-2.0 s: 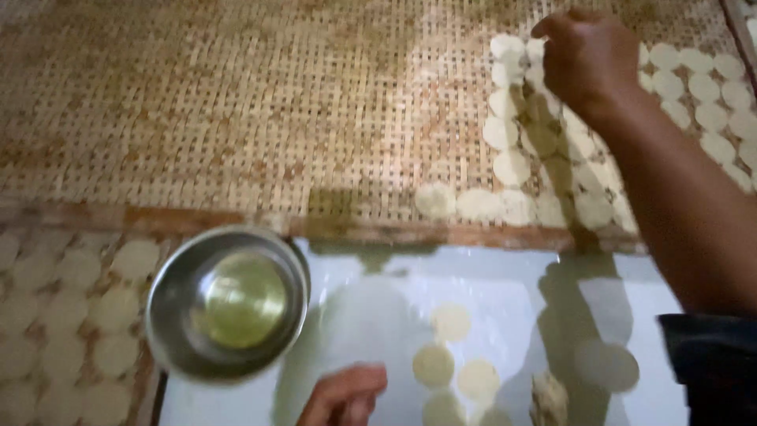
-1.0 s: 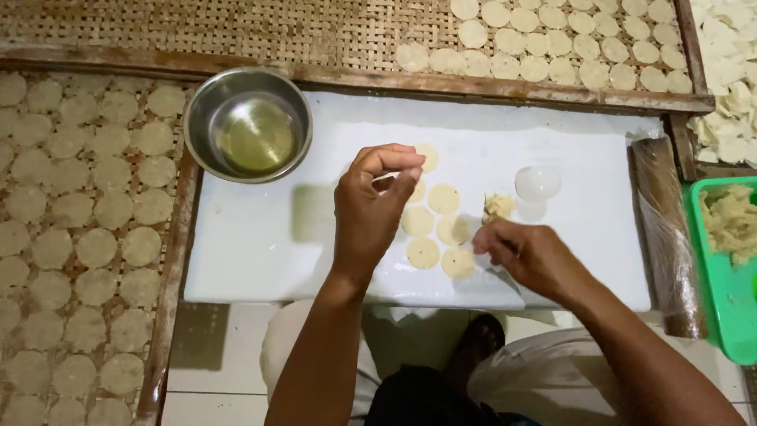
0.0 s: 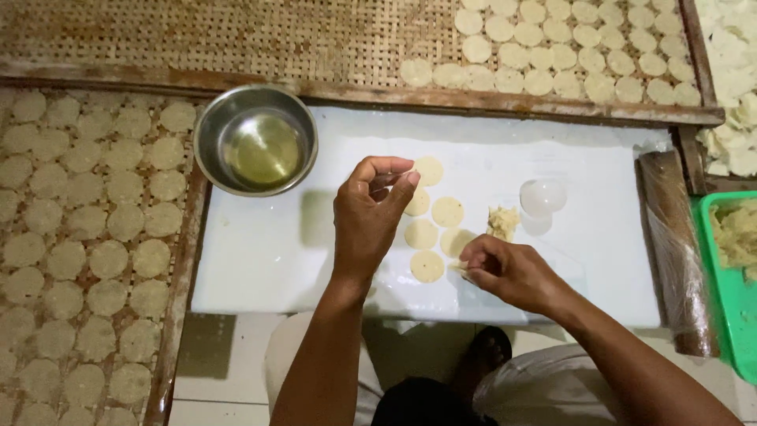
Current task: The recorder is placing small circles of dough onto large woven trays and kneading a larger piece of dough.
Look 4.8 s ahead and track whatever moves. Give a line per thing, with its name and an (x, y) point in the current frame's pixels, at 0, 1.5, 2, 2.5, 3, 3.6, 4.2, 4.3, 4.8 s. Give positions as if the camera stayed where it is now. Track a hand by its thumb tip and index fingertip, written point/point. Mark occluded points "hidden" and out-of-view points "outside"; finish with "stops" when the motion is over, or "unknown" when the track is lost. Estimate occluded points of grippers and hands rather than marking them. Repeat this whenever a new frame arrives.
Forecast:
small round dough disc: (459, 267) (447, 46) (449, 46) (452, 48) stops
small round dough disc: (457, 243) (457, 243) (457, 243) (457, 243) (457, 243) (457, 243) (456, 231) (458, 232) (490, 101)
left hand: (414, 173)/(407, 166) (410, 165)/(406, 154) (410, 166)/(406, 154) (412, 168)/(408, 154) (401, 157)/(395, 146) (402, 143)/(409, 157) (407, 147)/(408, 167) (406, 147)/(407, 166) (406, 146)/(402, 166)
right hand: (470, 275)/(469, 264) (463, 29)/(461, 28) (463, 39)/(463, 32) (469, 41)/(469, 32) (481, 44)/(473, 33) (457, 246)/(466, 230) (460, 242)/(456, 225) (468, 240)/(464, 228) (514, 94)/(506, 99)

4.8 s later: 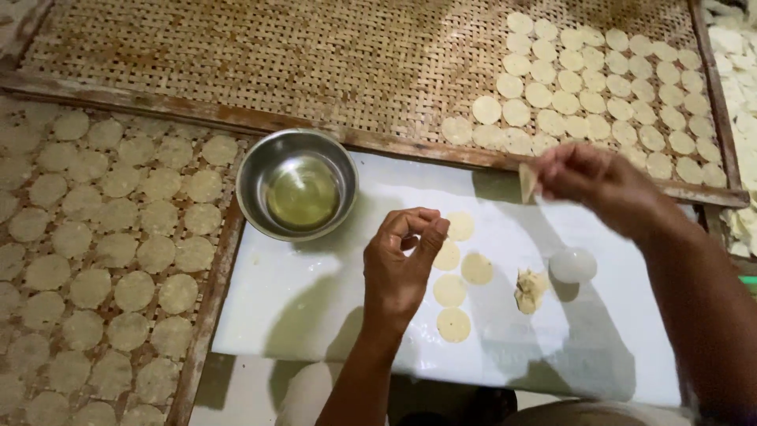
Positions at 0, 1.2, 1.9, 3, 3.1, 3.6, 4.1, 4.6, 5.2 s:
small round dough disc: (526, 182) (481, 82) (480, 83) (486, 83) stops
small round dough disc: (477, 269) (477, 269) (477, 269) (471, 267) (470, 269) (511, 191) (473, 42) (479, 53) (484, 55)
left hand: (443, 222)/(435, 238) (452, 223)/(442, 235) (453, 218)/(441, 231) (454, 235)/(444, 230) (455, 235)/(445, 229) (449, 237)/(442, 231) (463, 232)/(454, 226) (458, 239)/(453, 234) (459, 241)/(452, 237)
right hand: (547, 174)/(538, 175) (498, 69)/(497, 67) (499, 88)/(494, 75) (481, 280)/(483, 266) (481, 280)/(479, 264) (537, 182)/(528, 182) (493, 15)/(481, 21) (494, 35)/(490, 32) (494, 46)/(490, 37)

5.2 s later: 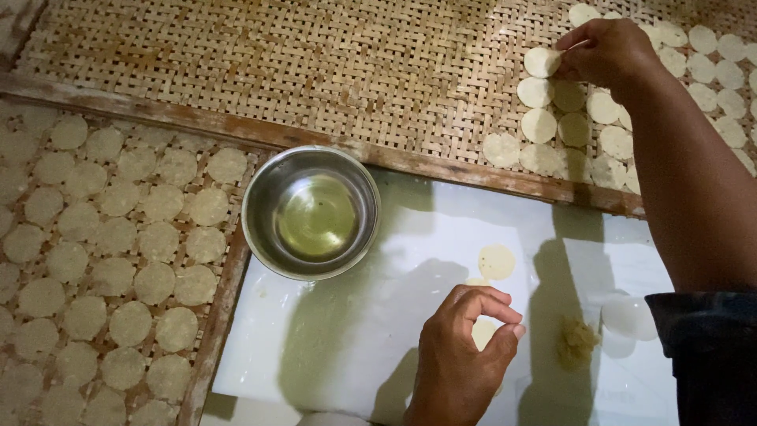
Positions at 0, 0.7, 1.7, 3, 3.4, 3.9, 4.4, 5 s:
small round dough disc: (477, 283) (477, 283) (482, 285) (535, 13) (550, 17) (548, 17) (558, 30) (558, 30)
left hand: (515, 330)/(507, 323) (489, 299)/(481, 291) (467, 298)/(477, 287) (470, 299)/(457, 329) (466, 298)/(454, 333) (471, 304)/(456, 333) (442, 286)/(445, 282) (413, 285)/(456, 292)
right hand: (564, 59)/(560, 48) (584, 64)/(570, 47) (483, 316)/(482, 292) outside (573, 2)/outside (567, 12)/outside (603, 8)/(588, 6) (519, 239)/(511, 223)

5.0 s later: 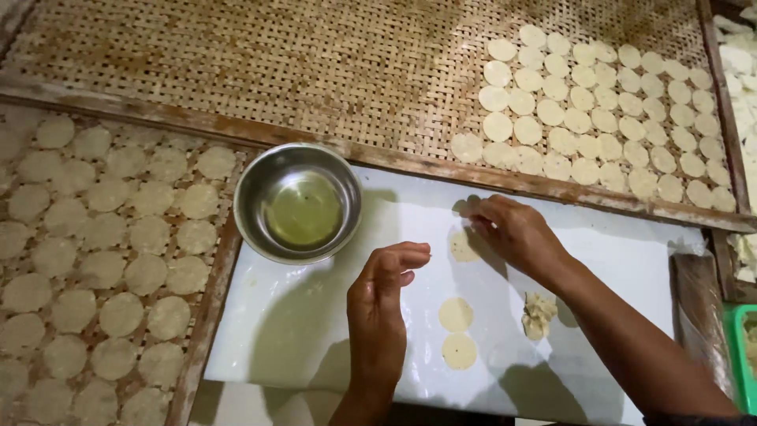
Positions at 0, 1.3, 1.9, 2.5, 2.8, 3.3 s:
small round dough disc: (464, 245) hidden (429, 237) (429, 234) (452, 274) (439, 264)
left hand: (390, 254)/(424, 261) (419, 277)/(439, 269) (380, 259)/(395, 228) (370, 255)/(390, 215) (422, 260)/(421, 225) (418, 262)/(411, 227)
right hand: (475, 224)/(467, 211) (477, 277)/(468, 261) (481, 292)/(456, 262) (476, 288)/(467, 243) (482, 259)/(470, 203) (469, 283)/(450, 237)

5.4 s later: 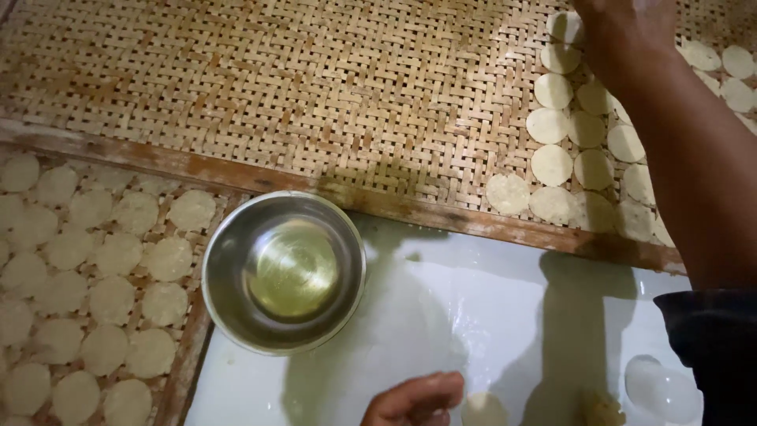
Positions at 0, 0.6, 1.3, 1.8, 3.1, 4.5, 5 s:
small round dough disc: (483, 411) (483, 411) hidden hidden (545, 409) (540, 234) (500, 145)
left hand: (433, 418)/(439, 385) outside outside outside/(481, 421) (506, 421)/(520, 372) (417, 408)/(428, 333) (408, 408)/(427, 335)
right hand: (592, 31)/(587, 7) (607, 402)/(602, 389) outside outside/(484, 396) outside/(583, 380) (587, 233)/(571, 211) (528, 135)/(525, 124)

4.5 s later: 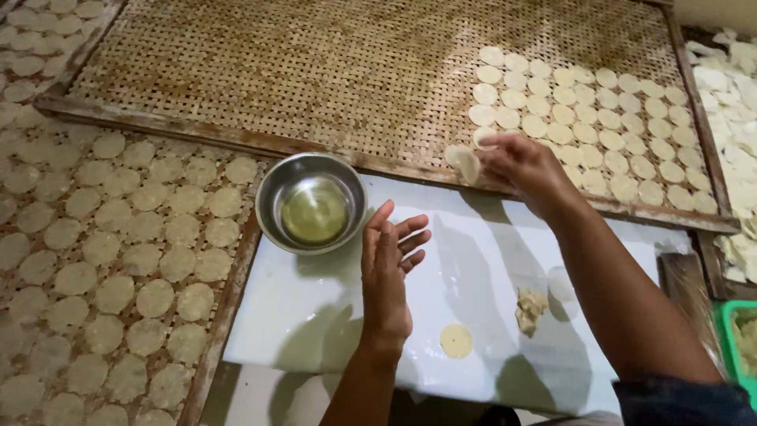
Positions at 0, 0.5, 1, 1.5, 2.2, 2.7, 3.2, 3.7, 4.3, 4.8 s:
small round dough disc: (467, 166) (443, 123) (451, 124) (453, 127) stops
small round dough disc: (457, 341) (457, 341) (457, 341) (457, 341) (457, 341) (457, 341) (451, 331) (459, 111) (450, 98) (450, 100)
left hand: (385, 225)/(393, 204) (380, 220)/(391, 201) (380, 217)/(393, 198) (381, 218)/(395, 198) (379, 212)/(396, 196) (412, 221)/(412, 222) (416, 228)/(416, 228) (427, 230)/(425, 230) (435, 226)/(432, 231) (435, 230)/(430, 233)
right hand: (489, 154)/(481, 145) (457, 111)/(456, 106) (464, 119)/(464, 115) (471, 119)/(465, 115) (472, 138)/(462, 115) (460, 339)/(460, 327) (465, 335)/(458, 328) (465, 102)/(468, 105) (458, 89)/(457, 87) (463, 91)/(458, 89)

